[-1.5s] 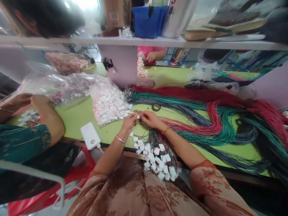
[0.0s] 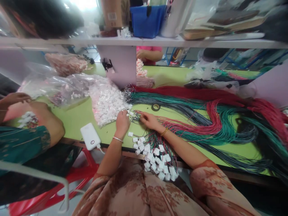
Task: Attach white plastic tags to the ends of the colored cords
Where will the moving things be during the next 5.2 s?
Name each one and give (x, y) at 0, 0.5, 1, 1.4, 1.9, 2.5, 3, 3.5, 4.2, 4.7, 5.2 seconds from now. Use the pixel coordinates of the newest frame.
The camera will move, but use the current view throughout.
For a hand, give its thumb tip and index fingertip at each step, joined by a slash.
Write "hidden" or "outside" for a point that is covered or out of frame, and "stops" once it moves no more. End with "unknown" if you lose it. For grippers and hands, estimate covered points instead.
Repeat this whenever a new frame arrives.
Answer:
white plastic tag: (128, 115) (134, 114) (135, 115) (136, 117) (133, 118) (134, 117) stops
left hand: (127, 117)/(129, 114) (134, 114)/(133, 112) (135, 116)/(134, 113) (138, 118)/(137, 115) (134, 118)/(134, 117) (134, 115)/(133, 115) stops
right hand: (141, 119)/(142, 121) (138, 116)/(140, 117) (140, 118)/(142, 119) (140, 118)/(141, 120) (140, 115)/(142, 117) (142, 112)/(143, 114) (140, 115)/(143, 118) (138, 117)/(140, 120) (145, 111)/(145, 112) (146, 108)/(145, 109) (140, 114)/(141, 115)

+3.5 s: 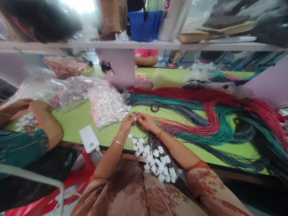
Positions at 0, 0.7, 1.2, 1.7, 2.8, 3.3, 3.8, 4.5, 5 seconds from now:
black tape roll: (154, 109) (154, 109) (154, 109) (154, 109) (154, 108) (149, 110) (146, 114) (142, 120) (140, 126)
left hand: (137, 118)/(135, 117) (136, 118)/(134, 118) (136, 118)/(134, 118) (136, 117)/(134, 117) (140, 121)/(135, 122) (141, 122)/(137, 126) (141, 122)/(142, 121) (137, 120)/(137, 122) (140, 121)/(139, 122)
right hand: (138, 119)/(140, 122) (144, 113)/(144, 113) (145, 110)/(145, 111) (139, 116)/(140, 117) (152, 111)/(152, 111) (150, 110)/(151, 113) (148, 116)/(147, 118) (144, 119)/(144, 122) (146, 120)/(145, 120)

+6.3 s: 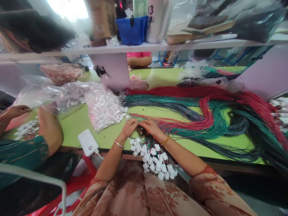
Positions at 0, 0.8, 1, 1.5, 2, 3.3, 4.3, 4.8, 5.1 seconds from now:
black tape roll: (141, 130) (152, 119) (155, 116) (161, 110) stops
right hand: (139, 123)/(139, 129) (149, 174)/(147, 175) (151, 129)/(147, 125) (147, 121)/(147, 118) (145, 124)/(145, 123) (162, 118)/(164, 120) (191, 143)/(191, 144) (198, 147)/(195, 144) (194, 139)/(191, 136)

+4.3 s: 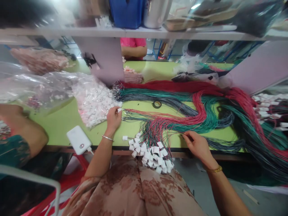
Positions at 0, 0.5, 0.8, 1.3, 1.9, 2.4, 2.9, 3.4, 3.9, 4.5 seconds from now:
right hand: (184, 137)/(184, 138) (190, 140)/(187, 137) (188, 133)/(185, 130) (158, 100)/(159, 99) (146, 95)/(144, 91) (142, 98)/(142, 95) (142, 97)/(140, 97) (139, 109)/(139, 110) (134, 116)/(134, 117) (130, 114)/(131, 115)

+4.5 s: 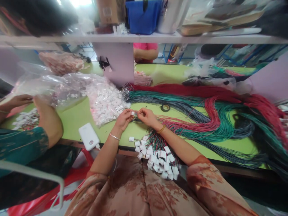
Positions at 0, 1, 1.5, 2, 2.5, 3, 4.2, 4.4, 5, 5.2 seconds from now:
right hand: (138, 115)/(139, 116) (137, 115)/(139, 119) (142, 117)/(141, 116) (140, 113)/(140, 114) (140, 114)/(142, 117) (138, 114)/(140, 118) (145, 111)/(145, 112) (147, 108)/(146, 109) (142, 115)/(144, 117) (142, 115)/(144, 117)

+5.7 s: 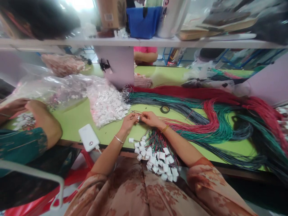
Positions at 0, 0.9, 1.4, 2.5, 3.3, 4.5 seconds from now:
white plastic tag: hidden hidden (124, 112) (138, 123) (134, 114) (134, 116)
left hand: (139, 117)/(137, 117) (124, 117)/(125, 117) (126, 113)/(126, 111) (140, 125)/(141, 123) (134, 114)/(133, 112) (133, 115)/(135, 113)
right hand: (140, 119)/(142, 121) (138, 123)/(137, 123) (139, 116)/(140, 118) (141, 113)/(143, 114) (140, 115)/(142, 118) (138, 117)/(140, 119)

